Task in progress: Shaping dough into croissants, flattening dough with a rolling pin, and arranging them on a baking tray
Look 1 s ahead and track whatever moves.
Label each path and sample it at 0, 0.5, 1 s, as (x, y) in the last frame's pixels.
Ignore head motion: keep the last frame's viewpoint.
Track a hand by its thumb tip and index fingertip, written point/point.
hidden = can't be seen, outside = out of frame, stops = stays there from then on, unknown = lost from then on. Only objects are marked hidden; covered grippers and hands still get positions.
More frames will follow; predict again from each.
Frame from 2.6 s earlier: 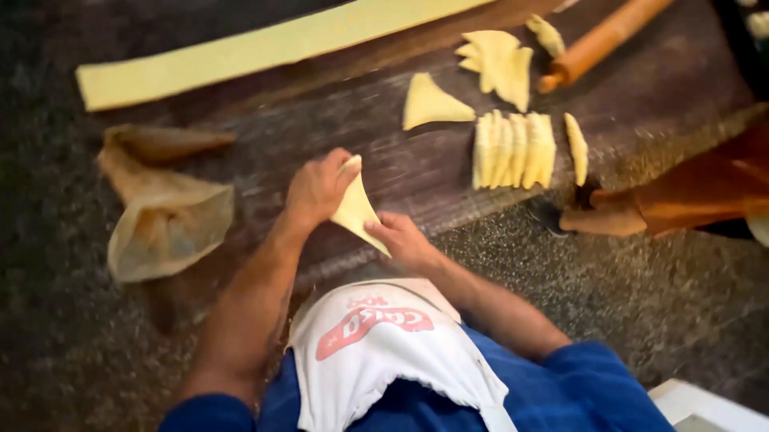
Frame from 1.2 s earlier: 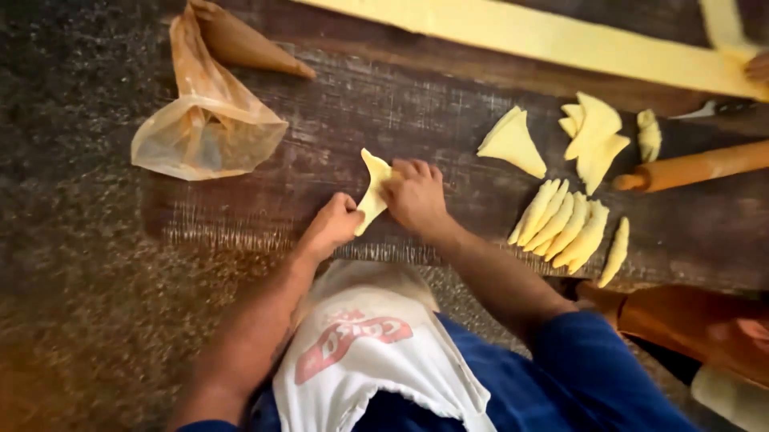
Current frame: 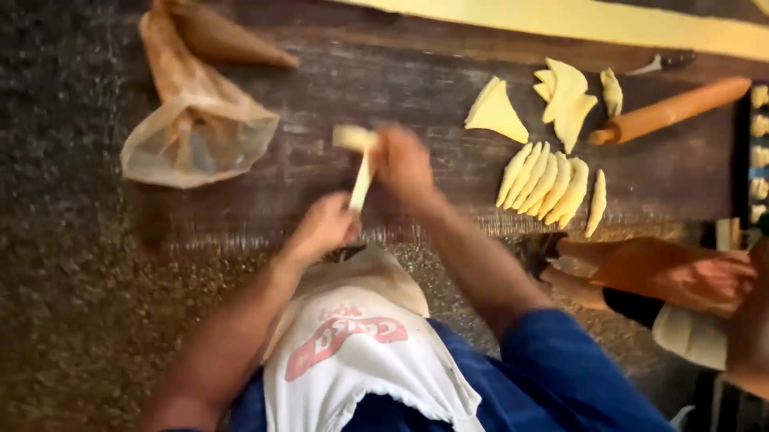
croissant dough triangle: (362, 156) (373, 145) (363, 194)
right hand: (366, 163)/(369, 146) (355, 107)/(380, 66) (317, 160)/(331, 120)

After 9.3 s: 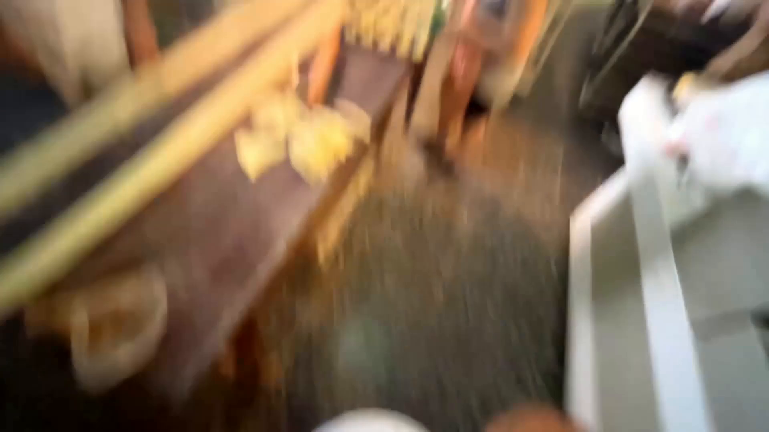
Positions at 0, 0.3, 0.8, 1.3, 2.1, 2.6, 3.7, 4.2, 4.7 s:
croissant dough triangle: (257, 151) (257, 151) (257, 151) (257, 151) (276, 148) (256, 144) (257, 109) (245, 130) (205, 198)
left hand: (311, 318)/(310, 314) (316, 166)/(309, 170) (346, 312)/(331, 318) (337, 335)/(337, 337) (250, 185)/(248, 187) (256, 178)/(254, 185) (277, 165)/(278, 177) (267, 182)/(266, 189) (261, 234)/(264, 236)
right hand: (485, 400)/(485, 358) (484, 194)/(484, 156) (478, 278)/(476, 258) (464, 346)/(464, 341) (423, 197)/(426, 200) (356, 190)/(354, 186) (293, 177)/(288, 177) (274, 210)/(278, 215) (257, 242)/(261, 231)

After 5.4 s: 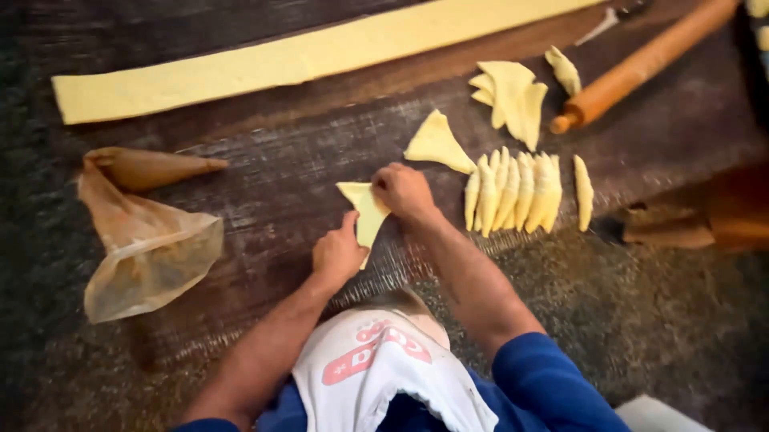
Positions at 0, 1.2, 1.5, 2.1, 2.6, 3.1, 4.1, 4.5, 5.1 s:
croissant dough triangle: (369, 212) (301, 279) (323, 210) (316, 244) (295, 296) (513, 202) hidden hidden hidden
croissant dough triangle: (436, 143) (436, 143) (436, 143) (436, 143) (436, 143) (441, 138) (395, 215) (325, 259) (361, 250)
croissant dough triangle: hidden hidden hidden hidden hidden hidden (295, 201) (255, 208) (255, 208)
left hand: (364, 247)/(354, 215) (280, 318)/(286, 319) (307, 260)/(314, 257) (308, 288)/(310, 289) (256, 271)/(258, 271) (431, 135)/(423, 117) (269, 188)/(270, 183) (322, 249)/(330, 246) (371, 235)/(384, 226)
right hand: (374, 187)/(378, 181) (267, 285)/(277, 248) (329, 217)/(331, 201) (274, 250)/(291, 204) (294, 301)/(291, 278) (495, 195)/(509, 190) (421, 217)/(423, 209) (304, 290)/(339, 239) (374, 253)/(389, 229)

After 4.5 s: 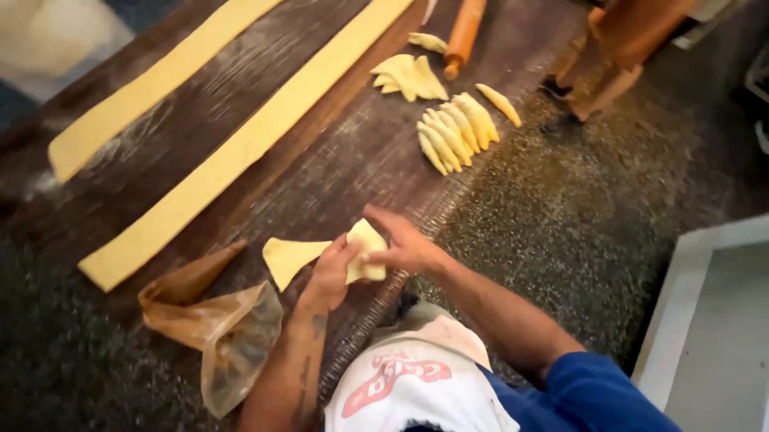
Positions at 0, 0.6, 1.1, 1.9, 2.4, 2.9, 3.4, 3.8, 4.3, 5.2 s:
croissant dough triangle: (365, 252) (389, 234) (390, 195) (375, 245) (382, 269) (369, 198) (372, 224) (389, 272) (465, 127) hidden
croissant dough triangle: (290, 258) (290, 258) (290, 258) (290, 258) (290, 258) (290, 258) (290, 258) (291, 251) (330, 253) (357, 265)
left hand: (359, 240)/(363, 237) (385, 217)/(390, 208) (391, 212)/(380, 191) (375, 263)/(378, 267) (370, 312)/(373, 317) (371, 231)/(373, 238) (386, 281)/(385, 286) (285, 263)/(270, 261) (324, 248)/(312, 240) (379, 241)/(370, 236)
right hand: (367, 262)/(366, 214) (396, 223)/(395, 201) (397, 178)/(391, 166) (353, 226)/(354, 192) (350, 285)/(343, 255) (347, 187)/(351, 161) (345, 228)/(343, 195) (381, 294)/(369, 270) (445, 132)/(449, 111) (379, 253)/(379, 234)

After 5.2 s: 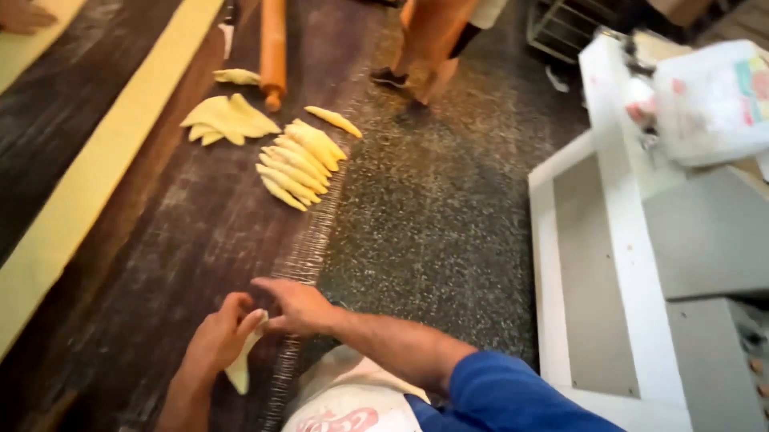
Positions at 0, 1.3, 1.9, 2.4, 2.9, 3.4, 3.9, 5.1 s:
croissant dough triangle: (244, 352) (238, 291) (237, 365) (217, 341) (211, 317) (235, 366) (254, 233) hidden
rolled raw croissant: (334, 120) (334, 120) (334, 120) (334, 120) (334, 120) (334, 120) (334, 120) (313, 123)
left hand: (259, 315)/(249, 310) (242, 312)/(244, 315) (259, 419)/(270, 412) (235, 384)/(244, 376) (239, 368)/(245, 367) outside outside (227, 126)/(211, 132)
right hand: (261, 331)/(255, 308) (199, 269)/(198, 251) (196, 365)/(172, 329) (218, 345)/(196, 335) (141, 336)/(129, 281) (212, 422)/(189, 372) (258, 251)/(262, 230) (322, 122)/(324, 116)

